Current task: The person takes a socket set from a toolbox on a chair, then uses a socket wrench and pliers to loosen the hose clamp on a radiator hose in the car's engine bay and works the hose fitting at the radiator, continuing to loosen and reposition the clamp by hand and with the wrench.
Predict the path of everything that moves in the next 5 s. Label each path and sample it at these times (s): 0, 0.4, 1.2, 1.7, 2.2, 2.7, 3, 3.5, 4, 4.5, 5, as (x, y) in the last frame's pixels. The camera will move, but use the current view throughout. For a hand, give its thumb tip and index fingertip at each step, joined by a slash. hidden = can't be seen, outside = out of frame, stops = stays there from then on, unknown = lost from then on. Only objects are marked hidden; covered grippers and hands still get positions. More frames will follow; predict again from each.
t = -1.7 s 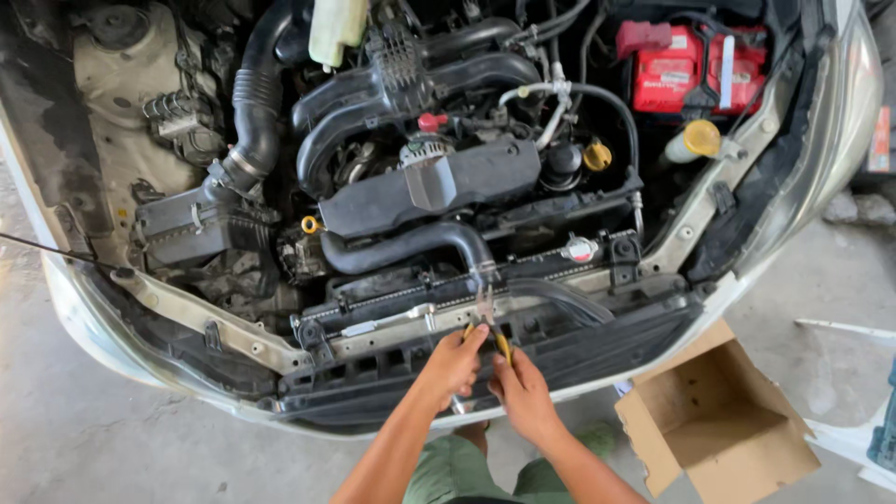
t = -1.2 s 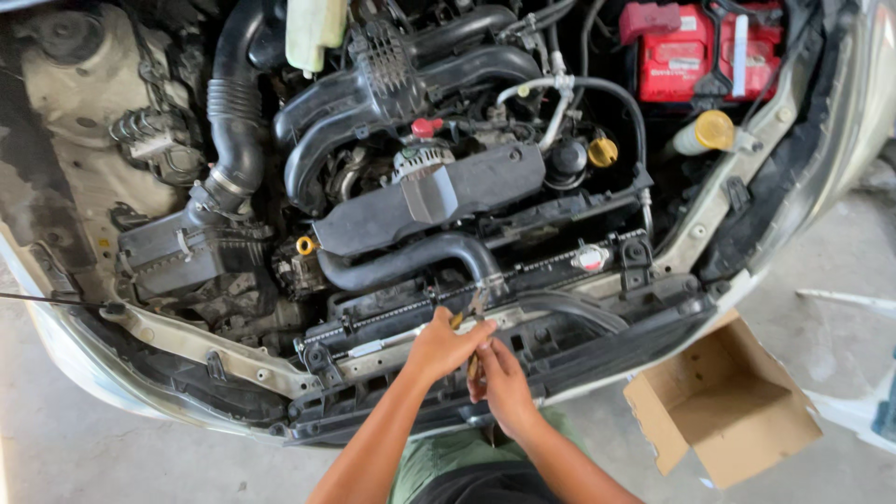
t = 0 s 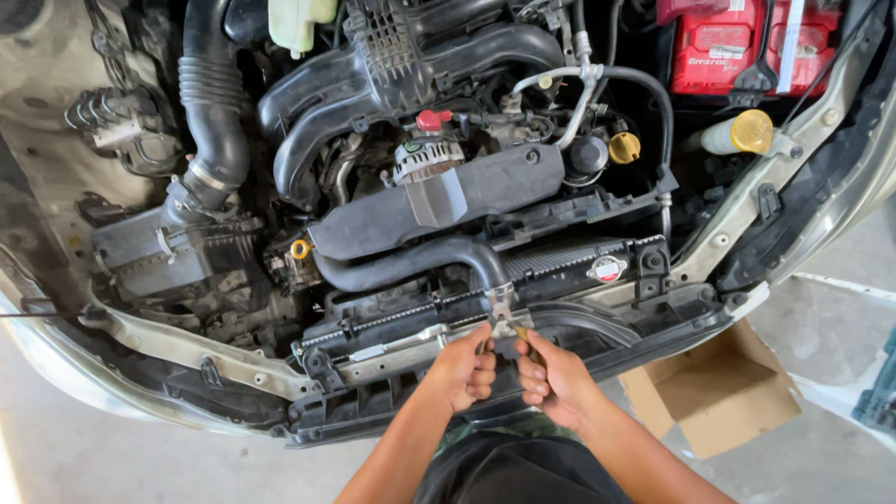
yellow-handled pliers: (503, 328) (502, 327) (495, 328) (490, 330) (489, 333) (482, 331) (469, 333) (473, 334) (469, 334) (473, 336) (490, 338)
left hand: (486, 327)/(486, 349) (485, 328)/(488, 350) (539, 356)/(486, 342) (522, 363)/(468, 327) (513, 363)/(465, 321) (501, 366)/(478, 324) (476, 367)/(476, 331) (492, 367)/(478, 328) (478, 369)/(476, 339) (473, 381)/(476, 344) (510, 381)/(487, 347)
right hand: (531, 335)/(524, 354) (531, 333)/(524, 350) (513, 326)/(477, 329) (501, 323)/(468, 319) (491, 327)/(466, 320) (482, 331)/(461, 325) (469, 329)/(456, 323) (477, 333)/(460, 328) (475, 325)/(465, 337) (478, 274)/(498, 257) (479, 272)/(497, 252)

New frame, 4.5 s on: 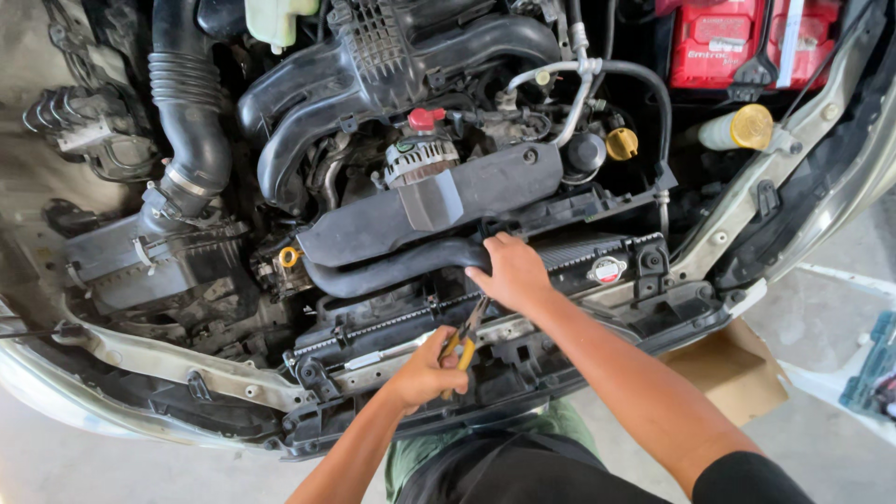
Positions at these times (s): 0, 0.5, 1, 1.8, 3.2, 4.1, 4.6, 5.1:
yellow-handled pliers: (465, 336) (482, 339) (465, 333) (470, 340) (458, 350) (434, 327) (434, 319) (441, 320)
left hand: (465, 382)/(467, 344) (503, 383)/(479, 348) (463, 370)/(466, 343) (478, 385)/(473, 345) (450, 335)/(445, 338) (443, 337)/(428, 339) (446, 319)/(424, 337) (451, 334)/(424, 334)
right hand: (469, 273)/(489, 255) (470, 271)/(488, 250) (508, 293)/(511, 281) (514, 295)/(518, 289) (471, 335)/(458, 355) (457, 298)/(442, 325) (458, 295)/(444, 319) (465, 296)/(451, 323)

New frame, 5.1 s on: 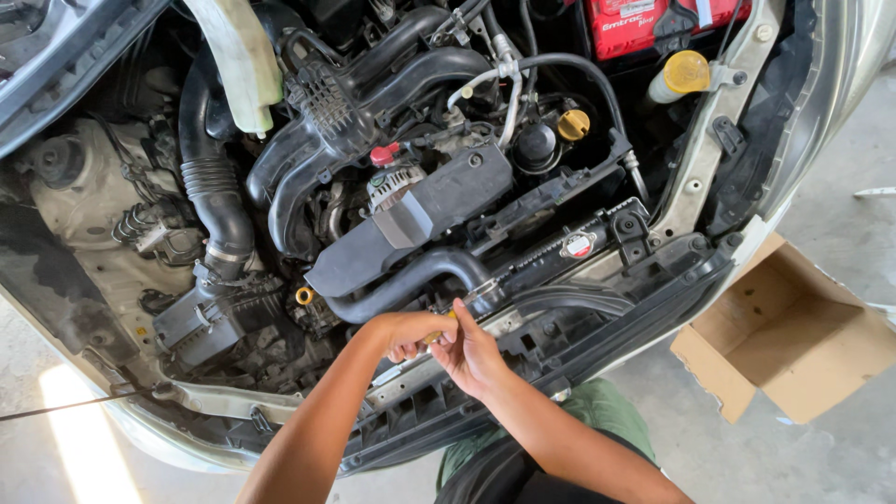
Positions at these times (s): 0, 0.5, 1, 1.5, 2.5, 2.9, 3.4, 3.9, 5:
yellow-handled pliers: (442, 326) (445, 322) (437, 326) (441, 321) (443, 307) (445, 313) (445, 315) (439, 319) (461, 329)
left hand: (453, 336)/(430, 341) (461, 329)/(436, 335) (450, 330)/(431, 340) (461, 326)/(439, 332) (435, 328)/(426, 337) (435, 331)/(426, 339) (439, 331)/(429, 334) (438, 339)/(428, 331) (463, 346)/(454, 347)
right hand: (461, 300)/(452, 327) (464, 296)/(461, 327) (455, 299)/(448, 328) (461, 295)/(457, 322) (475, 337)/(466, 350) (510, 278)/(503, 289) (507, 252)/(508, 253) (509, 272)/(513, 273) (484, 296)/(506, 280)

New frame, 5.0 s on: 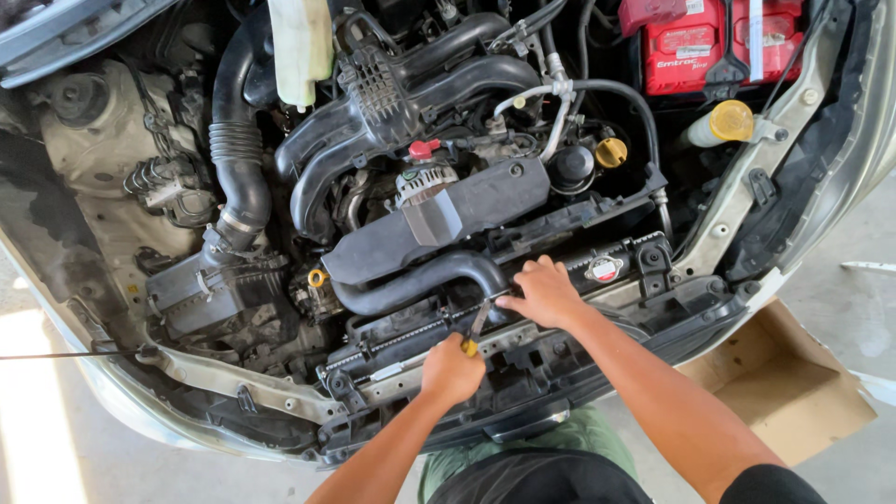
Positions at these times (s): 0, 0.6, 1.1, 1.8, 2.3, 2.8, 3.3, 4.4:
yellow-handled pliers: (473, 335) (466, 331) (454, 328) (461, 322) (478, 308) (464, 302) (452, 317) (470, 289)
left hand: (474, 352)/(463, 352) (465, 346)/(457, 344) (450, 348)/(442, 345) (464, 346)/(459, 324) (479, 323)/(466, 325) (467, 312)/(454, 323) (461, 335)/(445, 331) (469, 292)/(453, 297)
right hand: (500, 305)/(523, 292) (501, 302)/(522, 291) (500, 305)/(519, 286) (467, 355)/(459, 343) (464, 349)/(466, 348) (443, 349)/(453, 360) (429, 327)/(421, 338) (434, 300)/(424, 307)

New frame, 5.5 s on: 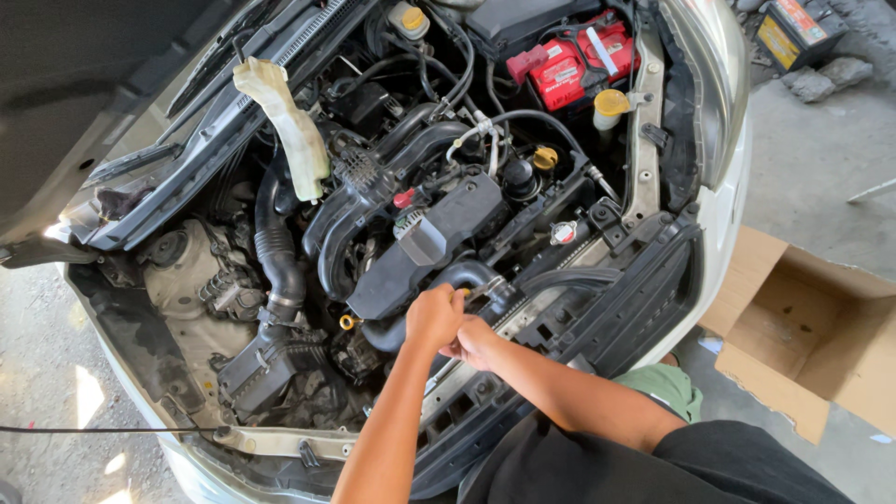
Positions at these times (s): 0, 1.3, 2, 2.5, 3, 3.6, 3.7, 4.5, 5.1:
left hand: (461, 292)/(453, 303) (463, 293)/(451, 304) (467, 284)/(456, 294) (467, 285)/(454, 297) (467, 288)/(457, 299) (467, 293)/(449, 300) (467, 293)/(449, 305) (464, 325)/(461, 331) (457, 327)/(453, 331)
right hand: (440, 318)/(434, 323) (438, 315)/(431, 323) (440, 312)/(432, 319) (439, 309)/(431, 320) (442, 316)/(433, 321) (466, 312)/(442, 324) (473, 296)/(446, 317) (473, 289)/(455, 309) (467, 291)/(456, 315)

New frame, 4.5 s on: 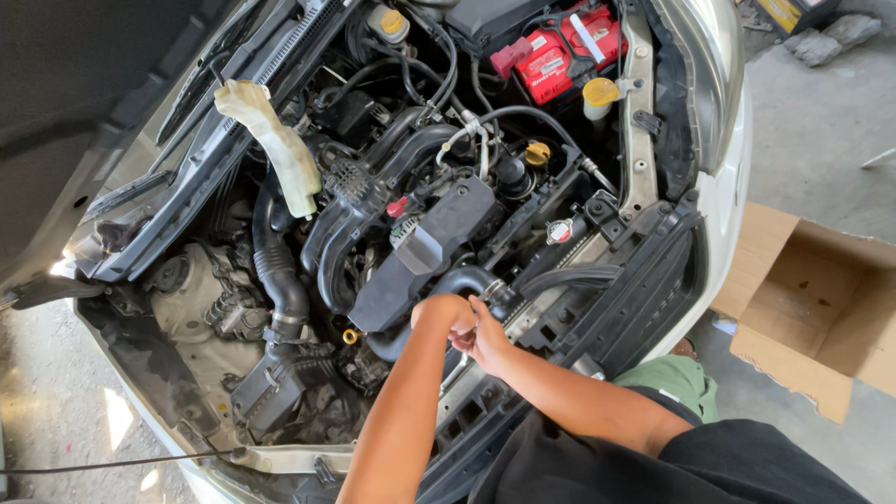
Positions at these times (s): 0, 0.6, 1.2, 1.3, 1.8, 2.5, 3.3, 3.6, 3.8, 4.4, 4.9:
yellow-handled pliers: (469, 305) (464, 306) (466, 309) (470, 307) (467, 313) (494, 285) (472, 329) (477, 335) (479, 334) (478, 330) (488, 333)
left hand: (465, 332)/(462, 338) (457, 334)/(454, 338) (458, 320)/(451, 340) (458, 321)/(456, 330) (460, 323)/(453, 328) (477, 305)/(472, 303) (470, 339)/(458, 348) (477, 342)/(468, 354) (479, 344)/(471, 357) (477, 341)/(471, 353) (489, 344)/(479, 356)
right hand: (471, 294)/(455, 316) (466, 297)/(456, 322) (468, 258)/(478, 261) (467, 282)/(483, 267) (469, 290)/(483, 267) (496, 303)/(508, 285) (497, 308)/(516, 283) (493, 302)/(513, 282) stops

